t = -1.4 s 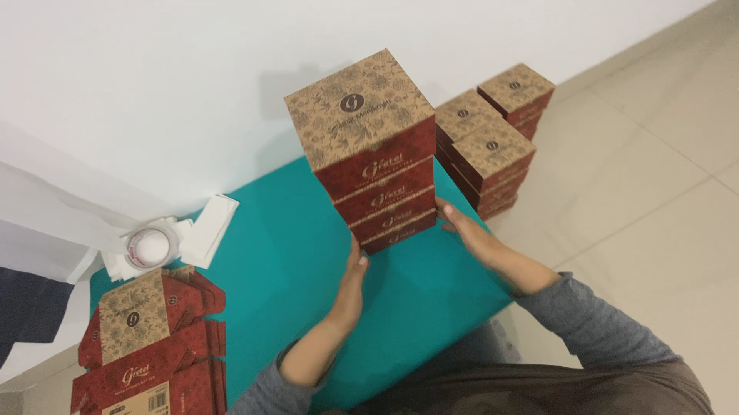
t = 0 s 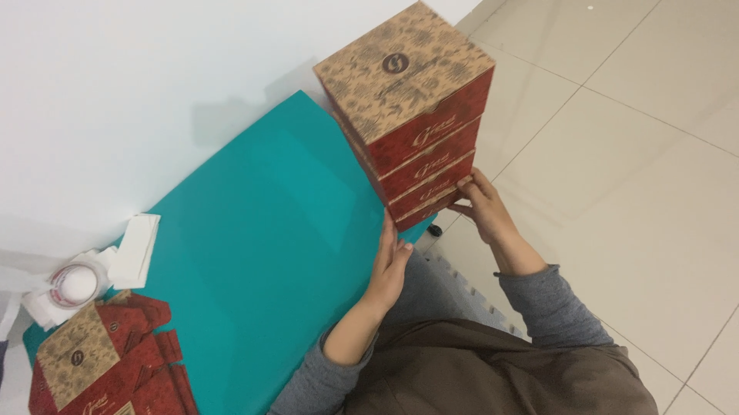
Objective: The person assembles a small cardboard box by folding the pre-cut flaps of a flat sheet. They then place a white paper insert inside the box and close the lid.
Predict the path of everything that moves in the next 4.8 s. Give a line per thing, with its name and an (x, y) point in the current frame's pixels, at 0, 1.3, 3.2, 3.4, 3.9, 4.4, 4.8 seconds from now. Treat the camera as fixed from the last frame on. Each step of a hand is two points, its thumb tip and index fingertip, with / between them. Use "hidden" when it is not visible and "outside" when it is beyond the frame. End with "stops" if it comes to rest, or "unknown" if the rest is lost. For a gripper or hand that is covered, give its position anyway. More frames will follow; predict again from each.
stack of four assembled red and tan boxes: (410, 115) (462, 56) (424, 70) stops
right hand: (458, 182)/(452, 165) (486, 110)/(483, 102) (465, 115)/(465, 125) (470, 123)/(472, 127) (428, 170)/(426, 145) (289, 279)/(272, 268) outside

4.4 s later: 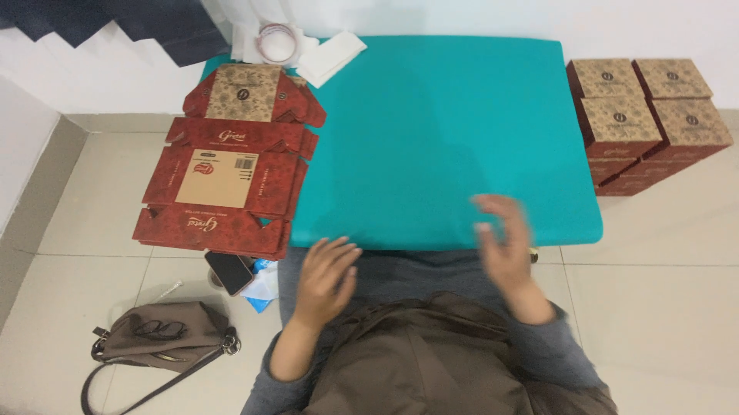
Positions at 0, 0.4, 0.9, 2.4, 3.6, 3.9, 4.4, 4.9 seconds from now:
flat die-cut cardboard box sheet: (226, 158) (226, 158) (259, 158) (271, 164) (314, 152) (340, 143) (403, 111) (469, 52)
left hand: (353, 268)/(362, 250) (263, 274)/(266, 262) (261, 260)/(260, 251) (243, 228)/(223, 215) (271, 193)/(267, 181) (296, 159)/(289, 144) (369, 119)/(366, 100) (457, 132)/(499, 106)
right hand: (482, 223)/(478, 202) (287, 262)/(273, 233) (289, 259)/(282, 235) (324, 256)/(323, 259) (397, 238)/(389, 230) (418, 230)/(412, 220) (474, 230)/(469, 216) (481, 231)/(482, 213)

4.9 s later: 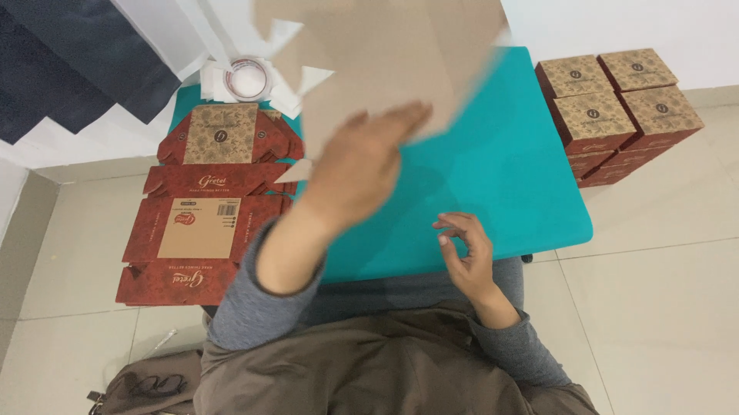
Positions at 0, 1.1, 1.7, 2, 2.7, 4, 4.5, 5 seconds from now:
flat die-cut cardboard box sheet: (387, 63) (397, 160) (396, 153) (394, 155) (394, 157) (392, 155) stops
left hand: (390, 147)/(425, 114) (434, 239)/(433, 221) (430, 255)/(435, 232) (430, 255)/(434, 232) (419, 248)/(414, 214) (400, 273)/(397, 235) (400, 243)/(384, 209) (347, 235)/(323, 206)
right hand: (443, 234)/(440, 215) (465, 213)/(474, 190) (443, 265)/(440, 230) (432, 242)/(436, 206) (459, 226)/(472, 202) (399, 268)/(401, 228) (401, 267)/(407, 228) (442, 240)/(455, 205)

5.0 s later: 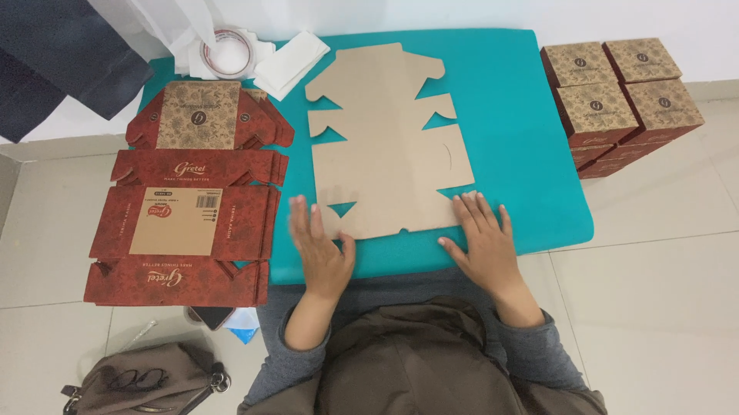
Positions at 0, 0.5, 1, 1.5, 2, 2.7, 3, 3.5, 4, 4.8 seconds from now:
flat die-cut cardboard box sheet: (387, 144) (386, 154) (382, 168) (379, 169) (380, 164) (378, 163) (375, 155) (375, 159) (358, 159) (357, 164)
left hand: (339, 232)/(314, 203) (367, 258)/(359, 220) (346, 244)/(344, 244) (375, 251)/(379, 226) (365, 264)/(358, 231) (371, 227)/(370, 189) (367, 231)/(370, 236) (389, 256)/(392, 232) (400, 242)/(397, 207) (401, 245)/(396, 211)
right hand: (440, 239)/(454, 201) (440, 245)/(450, 204) (463, 224)/(459, 215) (417, 233)/(415, 211) (412, 255)/(424, 218) (419, 225)/(423, 186) (434, 228)/(429, 225) (452, 213)/(460, 188) (409, 247)/(402, 210) (406, 262)/(409, 215)

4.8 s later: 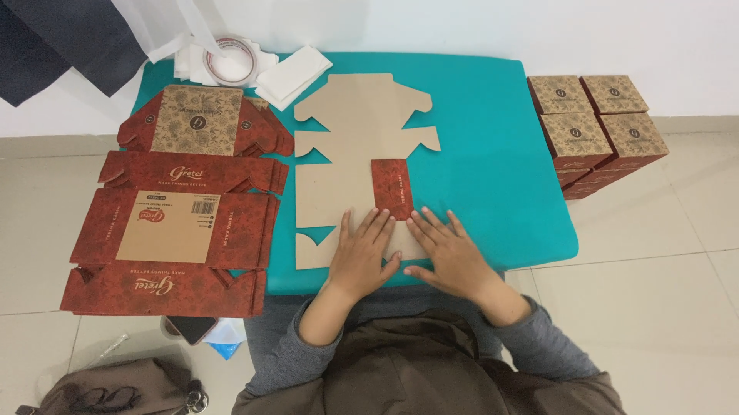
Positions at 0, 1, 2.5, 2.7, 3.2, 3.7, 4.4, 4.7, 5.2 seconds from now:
flat die-cut cardboard box sheet: (358, 173) (369, 170) (375, 169) (379, 168) (373, 167) (372, 206) (420, 189) (449, 196) (474, 212)
left hand: (399, 254)/(394, 221) (366, 245)/(356, 218) (358, 213)/(343, 184) (359, 254)/(345, 219) (329, 220)/(314, 184) (310, 221)/(282, 186) (336, 228)/(335, 205) (314, 156)/(281, 127) (431, 307)/(434, 268)
right hand: (403, 271)/(406, 226) (378, 257)/(398, 219) (353, 268)/(364, 220) (354, 274)/(364, 221) (437, 220)/(439, 200) (408, 298)/(397, 287) (516, 228)/(506, 215) (404, 328)/(389, 285) (605, 297)/(587, 297)

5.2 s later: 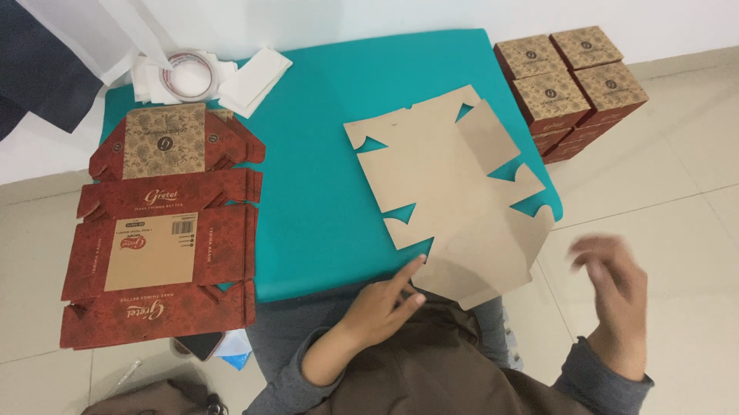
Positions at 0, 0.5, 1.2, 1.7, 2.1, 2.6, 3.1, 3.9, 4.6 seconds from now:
flat die-cut cardboard box sheet: (453, 196) (388, 174) (358, 168) (354, 167) (353, 170) (358, 170) (357, 167) (357, 169) (363, 174)
left hand: (422, 296)/(422, 257) (342, 243)/(345, 229) (382, 237)/(377, 212) (383, 237)/(378, 212) (382, 237)/(378, 212) (381, 237)/(377, 212) (382, 237)/(381, 204) (382, 248)/(395, 220) (376, 256)/(350, 213)
right hand: (592, 261)/(576, 263) (462, 222)/(474, 195) (431, 185)/(440, 144) (403, 199)/(395, 172) (401, 217)/(396, 181) (414, 205)/(421, 174) (413, 246)/(405, 204) (397, 243)/(399, 200) (424, 259)/(431, 221)

